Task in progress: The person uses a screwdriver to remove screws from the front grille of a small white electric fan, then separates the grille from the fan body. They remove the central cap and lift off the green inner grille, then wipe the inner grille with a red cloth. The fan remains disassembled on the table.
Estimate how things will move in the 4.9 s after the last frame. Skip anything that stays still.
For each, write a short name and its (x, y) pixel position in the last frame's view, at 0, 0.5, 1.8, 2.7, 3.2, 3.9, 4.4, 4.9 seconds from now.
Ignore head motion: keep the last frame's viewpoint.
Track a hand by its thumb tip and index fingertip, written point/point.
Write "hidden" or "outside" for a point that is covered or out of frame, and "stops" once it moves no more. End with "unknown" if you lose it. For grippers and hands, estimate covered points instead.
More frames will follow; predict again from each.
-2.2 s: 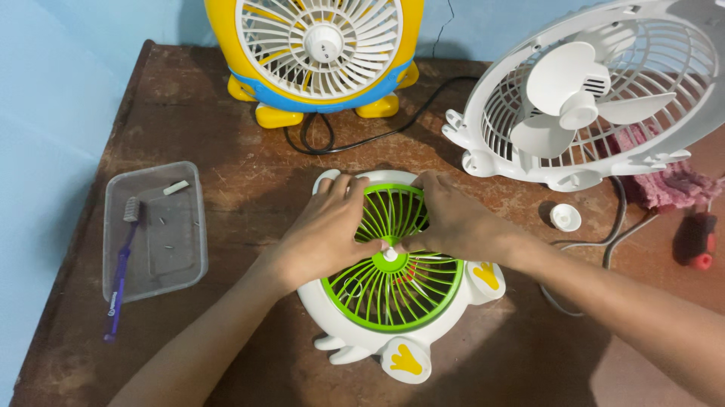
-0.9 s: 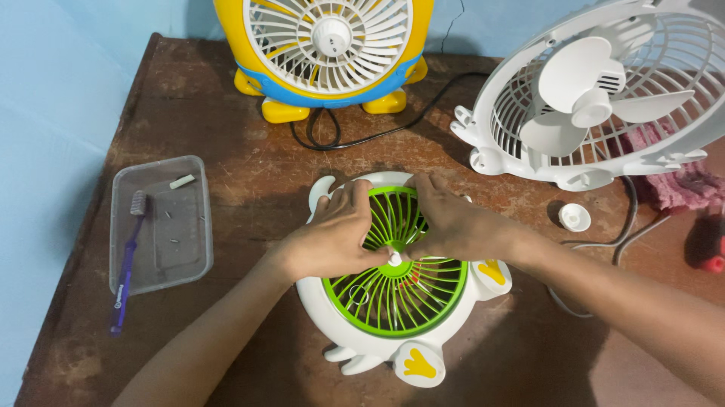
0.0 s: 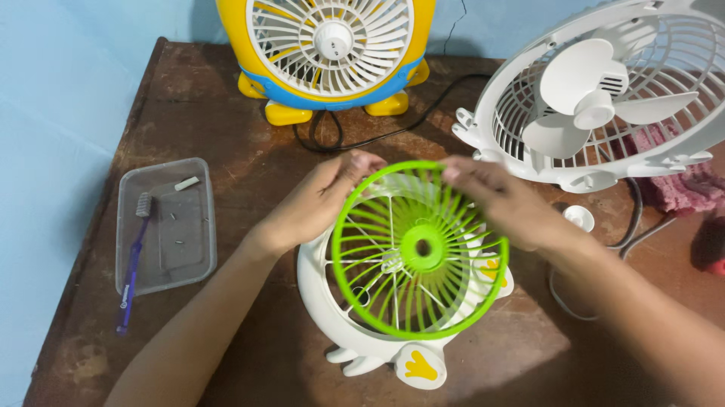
green round fan grille: (420, 249) (552, 314) (593, 339) stops
white penguin-shaped front fan cover: (391, 269) (383, 259) (385, 243) (382, 237) stops
small white round cap: (579, 217) (579, 217) (579, 217) (579, 217) (585, 209) (591, 194) (596, 178) (537, 176)
red and pink cloth: (680, 181) (680, 181) (680, 181) (689, 167) outside (586, 219) (555, 231) (525, 218)
left hand: (373, 172)/(385, 170) (384, 201)/(388, 171) (494, 288)/(495, 208) (520, 250)/(529, 225) (564, 211)/(573, 205) (570, 219)/(594, 198) (568, 191)/(578, 182) (510, 215)/(534, 189)
right hand: (447, 179)/(430, 175) (555, 228)/(533, 235) (643, 223)/(669, 187) (704, 182)/(707, 175) outside (578, 255)/(607, 195) (540, 265)/(571, 215) (528, 253)/(549, 189)

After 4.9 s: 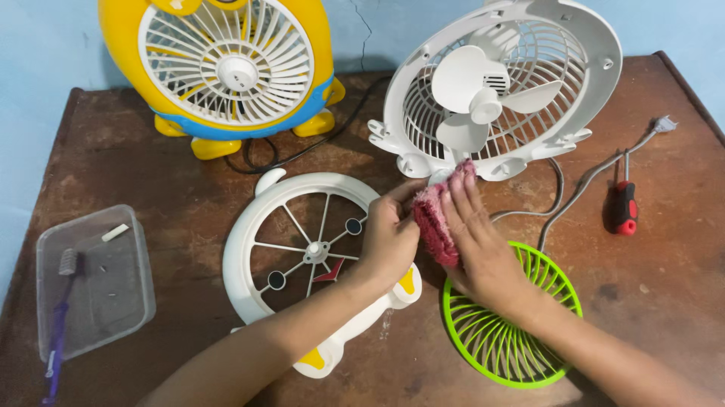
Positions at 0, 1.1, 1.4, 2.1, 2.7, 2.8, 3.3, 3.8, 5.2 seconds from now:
red and pink cloth: (438, 217) (455, 224) (451, 230) (444, 226) (456, 229) (446, 228) (458, 218) (449, 225) (447, 229)
left hand: (429, 216)/(445, 189) (434, 230)/(445, 216) (428, 217)/(436, 202) (433, 232)/(447, 222) (442, 231)/(448, 211) (437, 225)/(441, 199) (438, 228)/(441, 214) (428, 232)/(433, 215) (433, 233)/(440, 210)
right hand: (453, 248)/(450, 188) (458, 254)/(464, 190) (445, 265)/(469, 195) (453, 247)/(453, 192) (458, 262)/(456, 190) (452, 266)/(452, 190) (461, 246)/(467, 181) (458, 259)/(459, 189) (453, 258)/(457, 191)

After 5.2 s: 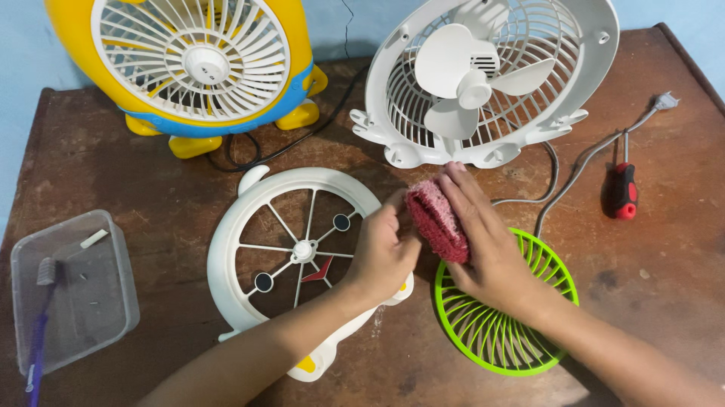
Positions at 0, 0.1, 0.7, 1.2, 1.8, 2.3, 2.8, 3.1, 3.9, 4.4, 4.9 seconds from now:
green round fan grille: (504, 314) (504, 314) (504, 314) (504, 314) (504, 314) (504, 314) (504, 314) (504, 314) (523, 305) (462, 295) (249, 169)
small white round cap: hidden (429, 176) (428, 179) (428, 182) (459, 209) (468, 205) (441, 188) (433, 186) (423, 187) stops
red and pink cloth: (437, 219) (437, 218) (425, 225) (422, 226) (519, 160) (527, 162) (537, 168) (554, 165) (551, 168) (532, 155) (401, 115)
left hand: (425, 224)/(430, 200) (418, 211)/(421, 190) (420, 225)/(429, 201) (413, 214)/(419, 192) (450, 216)/(449, 202) (449, 212)/(469, 196) (436, 198)/(434, 176) (443, 203)/(425, 161) (512, 315)/(466, 220) (457, 236)/(445, 201) (229, 166)/(210, 141)
right hand: (446, 248)/(446, 179) (438, 258)/(451, 177) (446, 251)/(431, 194) (437, 248)/(439, 187) (525, 184)/(529, 123) (538, 183)/(538, 128) (551, 192)/(547, 133) (562, 187)/(565, 131) (561, 189)/(558, 136) (544, 184)/(547, 146) (407, 154)/(418, 103)

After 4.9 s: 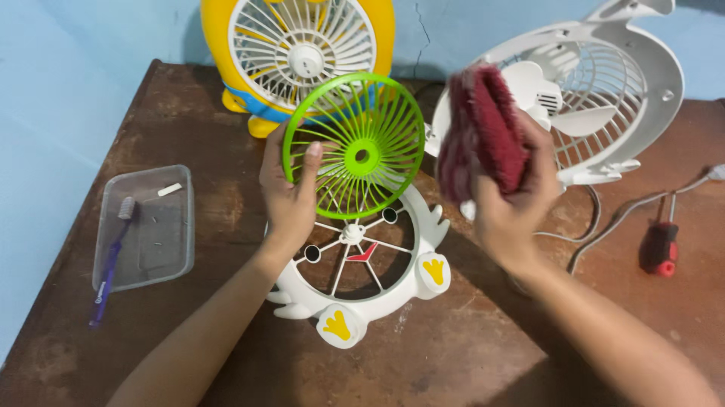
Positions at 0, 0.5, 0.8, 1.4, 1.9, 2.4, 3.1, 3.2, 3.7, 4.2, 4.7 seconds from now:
green round fan grille: (356, 148) (331, 162) (328, 156) (320, 129) (327, 131) (336, 131) (336, 135) (328, 136) (329, 149) (331, 157) (332, 133)
red and pink cloth: (483, 131) (328, 133) (331, 137) (335, 144) (360, 112) (367, 84) (371, 91) (367, 118) (333, 105) (327, 111) (355, 153)
left hand: (318, 146)/(304, 122) (300, 158)/(296, 136) (300, 159)/(292, 138) (279, 143)/(278, 125) (301, 139)/(298, 121) (300, 142)/(299, 124) (293, 144)/(295, 126) (290, 142)/(294, 125) (291, 141)/(297, 121) (295, 146)/(302, 124) (280, 137)/(291, 119)
right hand: (478, 168)/(504, 123) (347, 179)/(323, 128) (349, 185)/(323, 136) (355, 180)/(326, 145) (361, 162)/(350, 107) (390, 134)/(371, 77) (384, 141)/(374, 78) (372, 161)/(355, 106) (351, 154)/(323, 100) (345, 161)/(314, 109) (368, 199)/(333, 153)

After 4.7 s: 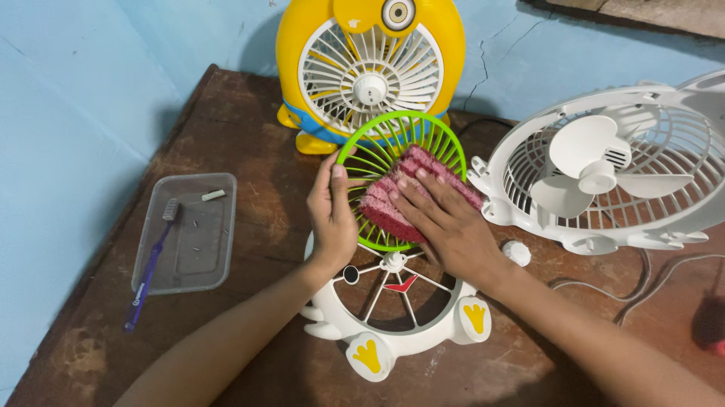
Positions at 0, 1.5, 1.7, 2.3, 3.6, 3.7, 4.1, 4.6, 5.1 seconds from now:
green round fan grille: (399, 177) (394, 199) (394, 197) (393, 196) (397, 198) (392, 200) (391, 192) (392, 183) (388, 181)
red and pink cloth: (410, 192) (404, 148) (398, 135) (412, 145) (391, 131) (382, 142) (400, 154) (394, 169) (404, 182)
left hand: (338, 169)/(350, 151) (352, 175)/(359, 159) (351, 177)/(356, 158) (348, 175)/(357, 160) (348, 178)/(358, 159) (344, 176)/(353, 159) (342, 175)/(351, 159) (336, 175)/(345, 159) (333, 173)/(342, 156)
right hand: (415, 238)/(390, 191) (416, 196)/(405, 139) (414, 186)/(403, 127) (419, 193)/(410, 135) (406, 177)/(395, 115) (395, 184)/(382, 128) (411, 202)/(399, 142) (406, 208)/(393, 152) (413, 223)/(401, 167)

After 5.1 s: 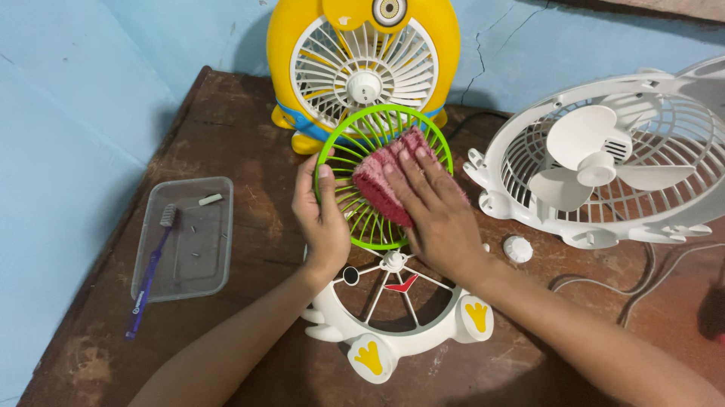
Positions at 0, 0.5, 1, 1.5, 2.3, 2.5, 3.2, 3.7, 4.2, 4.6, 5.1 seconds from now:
green round fan grille: (381, 175) (387, 182) (387, 177) (385, 194) (389, 182) (395, 180) (387, 174) (400, 185) (401, 186) (397, 138) (391, 144)
red and pink cloth: (397, 176) (407, 126) (381, 177) (374, 137) (401, 166) (400, 185) (405, 165) (454, 129) (437, 120) (423, 139) (422, 148)
left hand: (325, 169)/(334, 152) (332, 171)/(343, 155) (330, 172)/(335, 154) (337, 172)/(347, 154) (336, 168)/(347, 153) (339, 169)/(350, 154) (330, 164)/(340, 148) (346, 172)/(354, 162) (394, 150)/(365, 158) (357, 91)/(347, 117) (348, 99)/(336, 127)
right hand: (408, 217)/(393, 161) (417, 166)/(414, 99) (382, 221)/(366, 166) (390, 184)/(379, 122) (407, 214)/(395, 157) (409, 225)/(393, 173) (417, 203)/(401, 152) (442, 137)/(449, 103) (442, 155)/(453, 92) (420, 175)/(408, 120) (418, 183)/(406, 134)

